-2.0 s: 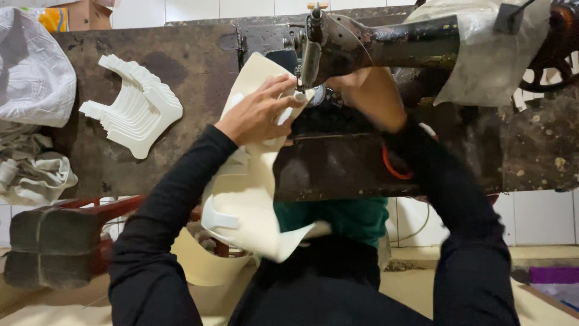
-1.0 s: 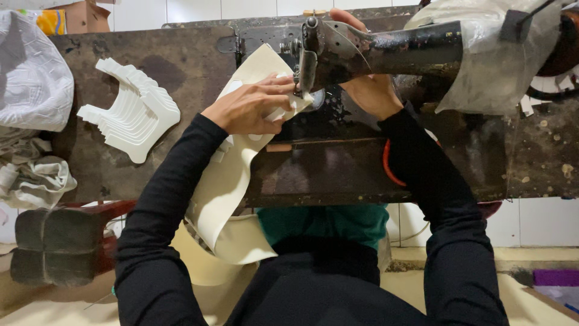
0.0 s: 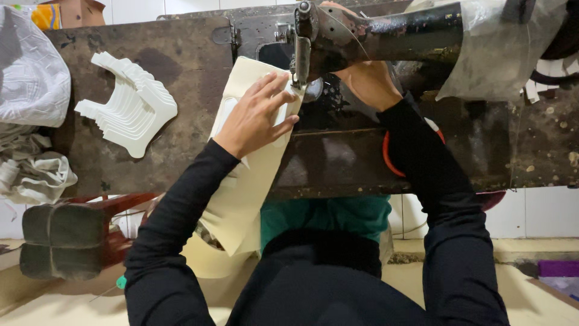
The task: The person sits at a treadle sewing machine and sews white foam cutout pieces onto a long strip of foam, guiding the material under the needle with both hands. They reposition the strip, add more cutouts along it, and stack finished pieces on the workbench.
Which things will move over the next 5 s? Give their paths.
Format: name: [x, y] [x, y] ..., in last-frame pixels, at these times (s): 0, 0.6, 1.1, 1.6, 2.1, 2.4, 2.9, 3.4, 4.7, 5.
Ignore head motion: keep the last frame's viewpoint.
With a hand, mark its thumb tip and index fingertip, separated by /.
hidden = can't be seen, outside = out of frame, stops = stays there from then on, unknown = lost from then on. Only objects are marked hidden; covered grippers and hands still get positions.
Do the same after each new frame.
long cream foam strip: [253, 156] [275, 169] [290, 173] [293, 173] [295, 172] [295, 169] [290, 168] [281, 159] [273, 139] [269, 132]
left hand: [295, 121]/[292, 101] [313, 125]/[301, 93] [305, 148]/[303, 107] [310, 141]/[306, 108] [311, 138]/[306, 108] [310, 137]/[305, 106] [305, 134]/[299, 108] [298, 126]/[294, 102] [286, 97]/[287, 79] [283, 92]/[288, 80]
right hand: [328, 66]/[327, 51] [272, 234]/[268, 220] [319, 229]/[317, 223] [329, 231]/[325, 222] [328, 217]/[321, 203] [329, 166]/[328, 155] [321, 108]/[311, 94] [319, 110]/[308, 95] [324, 85]/[323, 79] [339, 62]/[337, 63]

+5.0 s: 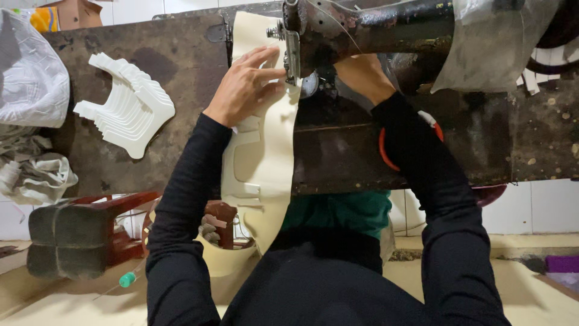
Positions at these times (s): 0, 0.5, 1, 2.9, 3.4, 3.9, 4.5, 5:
long cream foam strip: [267, 129] [270, 131] [301, 138] [291, 125] [289, 122] [279, 127] stops
white U-shaped foam cutout: hidden hidden hidden hidden [131, 95] [269, 121] [289, 119] [291, 120]
black sewing machine handwheel: [554, 40] [554, 40] [554, 40] [574, 27] [566, 32] [557, 39] stops
left hand: [279, 89]/[284, 76] [278, 86]/[281, 71] [286, 101]/[277, 84] [274, 91]/[260, 66] [164, 121]/[142, 115] [263, 123]/[253, 117] [282, 110]/[288, 97] [278, 106]/[290, 96]
right hand: [336, 57]/[335, 58] [322, 62]/[321, 54] [326, 61]/[321, 52] [555, 17]/[562, 3] outside [299, 177]/[304, 116] [296, 189]/[305, 124] [296, 189]/[304, 124]

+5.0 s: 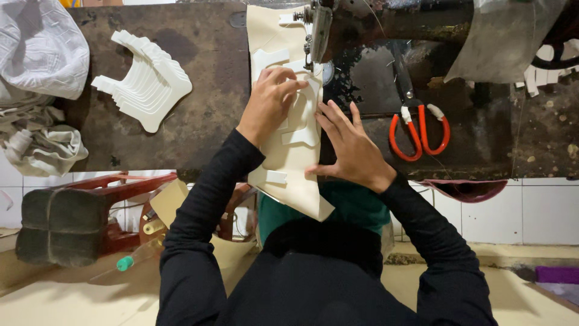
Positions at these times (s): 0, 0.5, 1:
left hand: [293, 95]/[305, 86] [317, 109]/[314, 90] [319, 100]/[314, 79]

